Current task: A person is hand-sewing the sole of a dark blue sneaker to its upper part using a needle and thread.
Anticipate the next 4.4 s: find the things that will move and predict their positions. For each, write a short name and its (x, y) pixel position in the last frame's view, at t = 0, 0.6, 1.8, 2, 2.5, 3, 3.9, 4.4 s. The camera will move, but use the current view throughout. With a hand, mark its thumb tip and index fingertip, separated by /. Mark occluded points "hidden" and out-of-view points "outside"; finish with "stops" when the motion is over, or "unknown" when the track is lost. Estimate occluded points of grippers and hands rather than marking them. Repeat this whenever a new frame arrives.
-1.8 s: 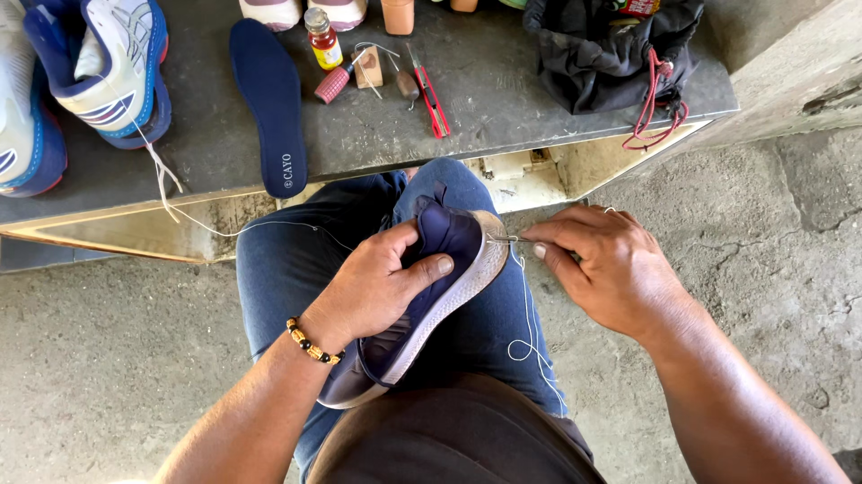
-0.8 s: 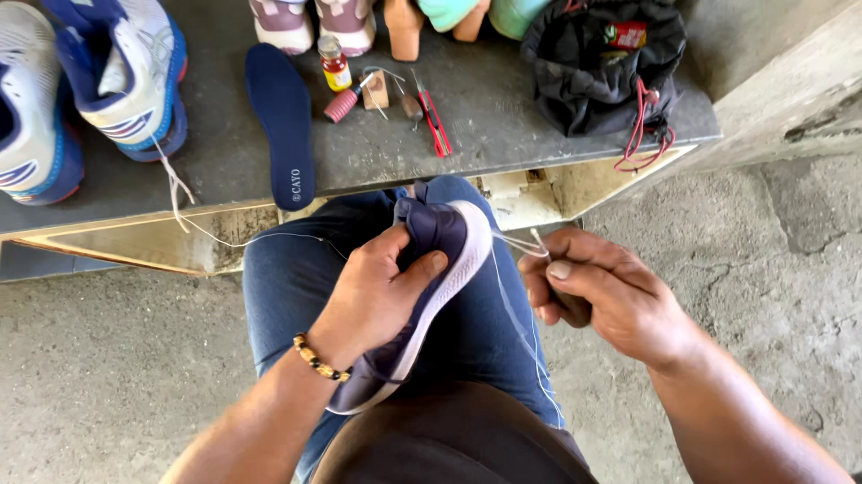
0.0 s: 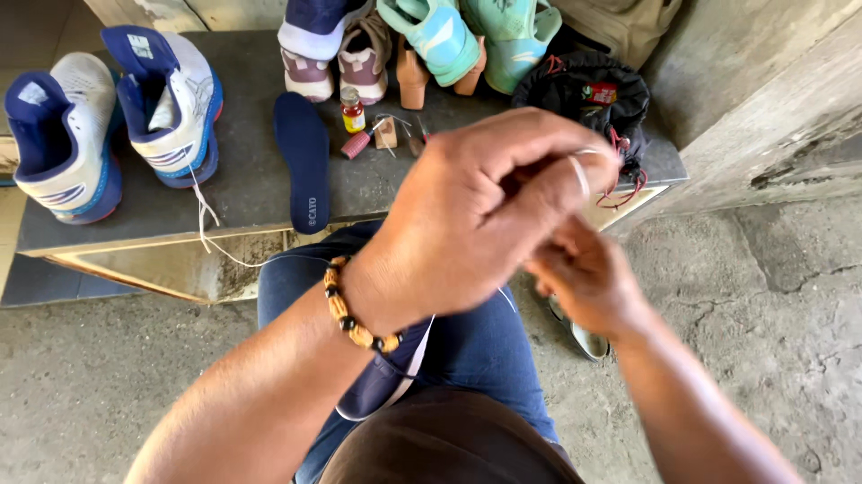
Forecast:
dark blue sneaker: (393, 352) (403, 317) (403, 312) (401, 317) (412, 314) (405, 314) stops
sewing awl with hooked needle: (563, 255) hidden (480, 257) (477, 261) (503, 267) (488, 266) (468, 261) (475, 261)
white sewing thread: (582, 172) (632, 203) (397, 280) (386, 310) (343, 261) (343, 262) (336, 266) (388, 262)
left hand: (585, 170)/(611, 163) (440, 260)/(412, 270) (389, 295)/(362, 311) (364, 335)/(336, 364) (456, 275)/(440, 270) (427, 277)/(440, 263) (438, 284)/(436, 279) (346, 275)/(351, 267)
right hand: (527, 250)/(521, 239) (673, 198)/(669, 219) (448, 265)/(488, 269) (446, 271)/(487, 269) (500, 274)/(486, 263) (487, 273)/(469, 252) (477, 264)/(477, 269) (484, 266)/(477, 263)

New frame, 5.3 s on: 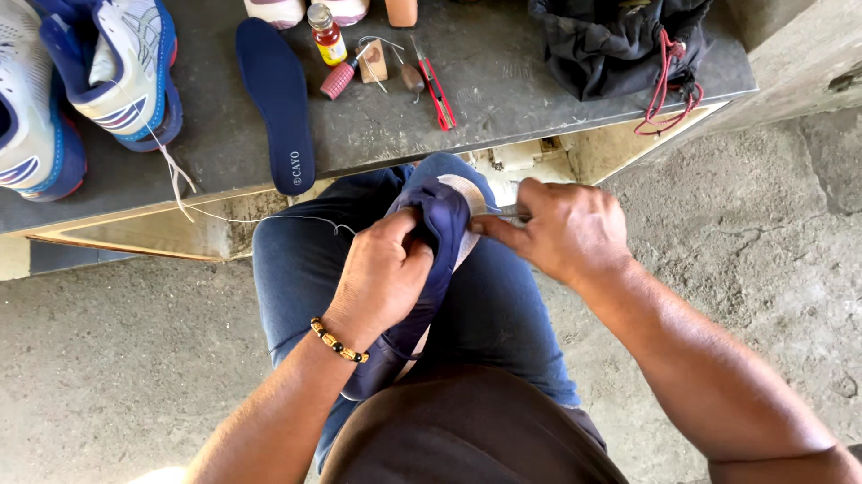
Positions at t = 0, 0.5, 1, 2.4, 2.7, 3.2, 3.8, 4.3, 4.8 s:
sewing awl with hooked needle: (509, 212) (547, 256) (511, 215) (589, 271) (677, 267) (525, 219) (533, 227) (543, 201) (535, 226)
white sewing thread: (334, 226) (507, 220) (390, 276) (323, 252) (313, 267) (321, 249) stops
left hand: (420, 245)/(428, 227) (403, 269)/(421, 253) (328, 302)/(344, 299) (455, 263)/(421, 265) (443, 262)/(414, 272) (436, 253)/(425, 270) (438, 252)/(433, 265) (440, 254)/(435, 265) (448, 259)/(443, 265)
right hand: (481, 211)/(527, 217) (539, 217)/(530, 254) (532, 223)/(511, 209) (600, 259)/(569, 244) (708, 250)/(671, 218) (501, 226)/(499, 187) (505, 239)/(503, 181) (539, 201)/(545, 186) (548, 232)/(531, 222)

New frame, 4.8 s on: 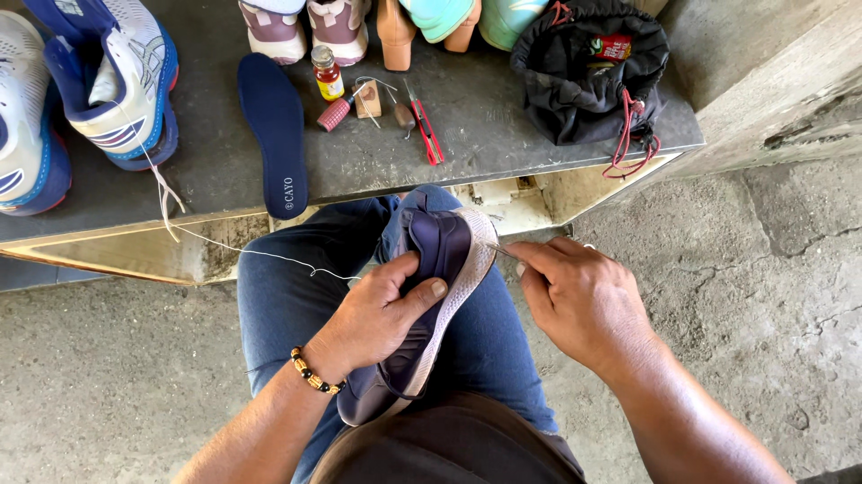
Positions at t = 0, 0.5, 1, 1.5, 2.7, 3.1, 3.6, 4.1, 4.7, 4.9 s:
dark blue sneaker: (423, 307) (421, 306) (422, 306) (420, 306) (404, 313) (394, 324) (366, 384) (366, 384) (409, 311) (409, 309)
sewing awl with hooked needle: (515, 257) (499, 245) (501, 239) (498, 243) (834, 303) outside (811, 372) (680, 285) (508, 265) hidden
white sewing thread: (314, 270) (314, 270) (314, 270) (314, 270) (607, 246) (598, 319) (591, 310) (626, 231) (484, 307) (504, 269)
left hand: (433, 286)/(428, 291) (436, 286)/(426, 294) (434, 286)/(427, 293) (432, 286)/(428, 290) (429, 275)/(390, 292) (425, 274)/(387, 262) (497, 214)/(510, 216) (414, 222)/(428, 179) (445, 269)/(417, 271) (440, 266)/(413, 275)
right hand: (527, 263)/(511, 253) (521, 251)/(505, 243) (521, 249)/(506, 241) (520, 251)/(508, 243) outside/(831, 218) outside outside/(737, 281) (698, 279)/(667, 247) (481, 270)/(490, 271) (513, 266)/(512, 276)

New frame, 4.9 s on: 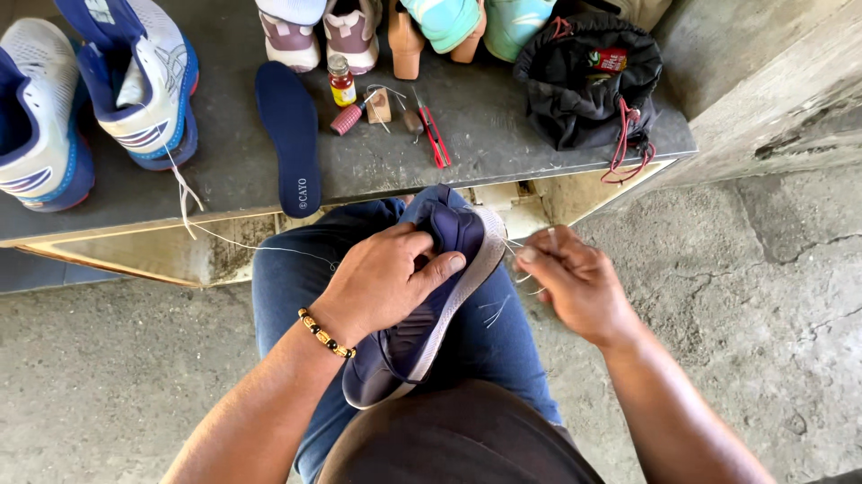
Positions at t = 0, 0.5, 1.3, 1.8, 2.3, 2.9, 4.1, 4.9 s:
dark blue sneaker: (426, 298) (426, 304) (420, 302) (419, 301) (443, 276) (391, 297) (378, 285) (387, 252)
sewing awl with hooked needle: hidden hidden hidden (509, 249) (516, 212) (435, 201) (404, 205) (431, 199)
white sewing thread: (515, 262) (434, 252) (374, 249) (498, 258) (305, 288) (302, 270) (289, 244) (279, 232)
left hand: (456, 257)/(429, 266) (427, 256)/(424, 266) (326, 248)/(333, 247) (457, 277)/(433, 271) (448, 253)/(458, 248) (380, 366)/(356, 380) (371, 295)/(358, 307) (388, 229)/(386, 225)
right hand: (523, 258)/(522, 268) (498, 256)/(526, 248) (509, 243)/(514, 241) (485, 254)/(491, 220) (501, 227)/(493, 167) (419, 218)/(397, 178) (377, 218)/(378, 183) (429, 211)/(415, 192)

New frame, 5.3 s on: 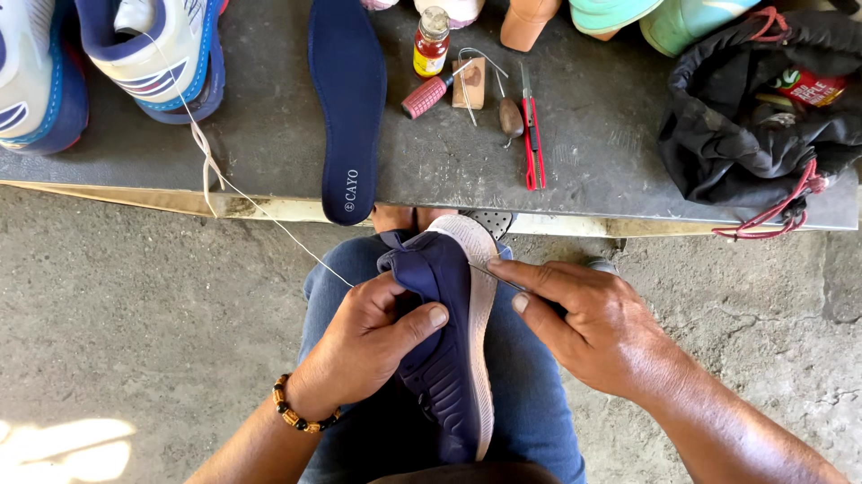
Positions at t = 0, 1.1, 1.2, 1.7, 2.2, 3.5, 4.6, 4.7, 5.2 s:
dark blue sneaker: (447, 333) (438, 329) (439, 330) (436, 340) (442, 357) (441, 355) (447, 352) stops
sewing awl with hooked needle: (519, 288) (471, 263) (469, 264) (488, 263) (489, 263) (487, 255) (489, 257) (488, 257) (498, 261)
white sewing thread: (312, 253) (312, 253) (312, 253) (310, 261) (357, 285) (352, 381) (425, 317) (369, 372) (308, 298)
left hand: (445, 308)/(455, 294) (434, 307)/(447, 286) (435, 308)/(446, 289) (443, 309)/(436, 303) (316, 325)/(316, 310) outside (360, 428)/(388, 418) (406, 340)/(423, 334) (414, 303)/(431, 281)
right hand: (521, 301)/(492, 264) (512, 271)/(477, 262) (504, 272)/(493, 277) (489, 275)/(486, 272) (506, 273)/(507, 264) (496, 267)/(503, 257) (494, 266)/(506, 260) (490, 267)/(507, 262) (483, 269)/(511, 262)

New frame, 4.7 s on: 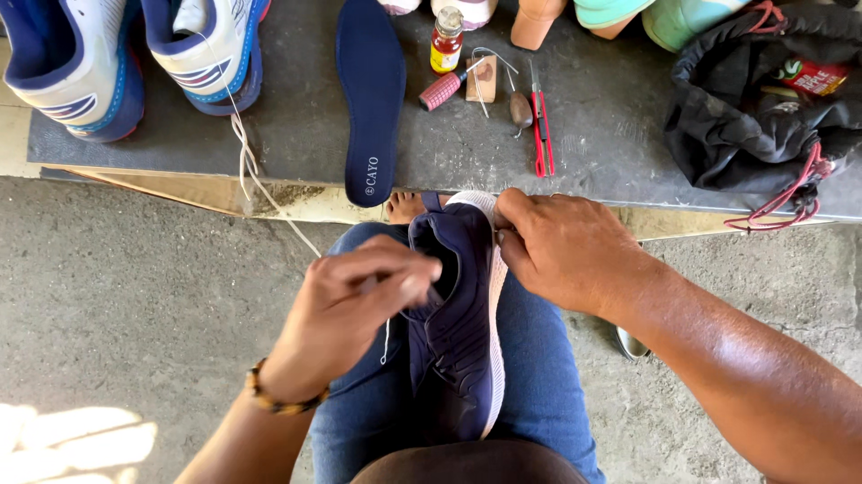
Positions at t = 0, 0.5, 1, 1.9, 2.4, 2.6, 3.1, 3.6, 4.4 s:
sewing awl with hooked needle: (500, 229) (509, 231) (583, 257) (509, 215) (513, 226) (510, 225) (766, 277) (609, 250) (511, 233)
white sewing thread: (388, 329) (333, 270) (517, 238) (378, 249) (412, 261) (416, 260) (616, 219) (418, 263) (427, 278)
left hand: (423, 282)/(438, 282) (430, 270)/(446, 251) (421, 262)/(439, 239) (365, 279)/(366, 236) (395, 276)/(389, 223) (394, 277)/(391, 222) (389, 278)/(392, 220) (395, 287)/(382, 304) (420, 297)/(391, 325)
right hand: (501, 237)/(518, 234) (495, 238)/(521, 232) (609, 199)/(571, 247) (533, 221)/(511, 211) (542, 234)/(521, 221) (534, 232)/(514, 221) (813, 271)/(743, 252) (540, 239)/(531, 185) (468, 246)/(522, 246)

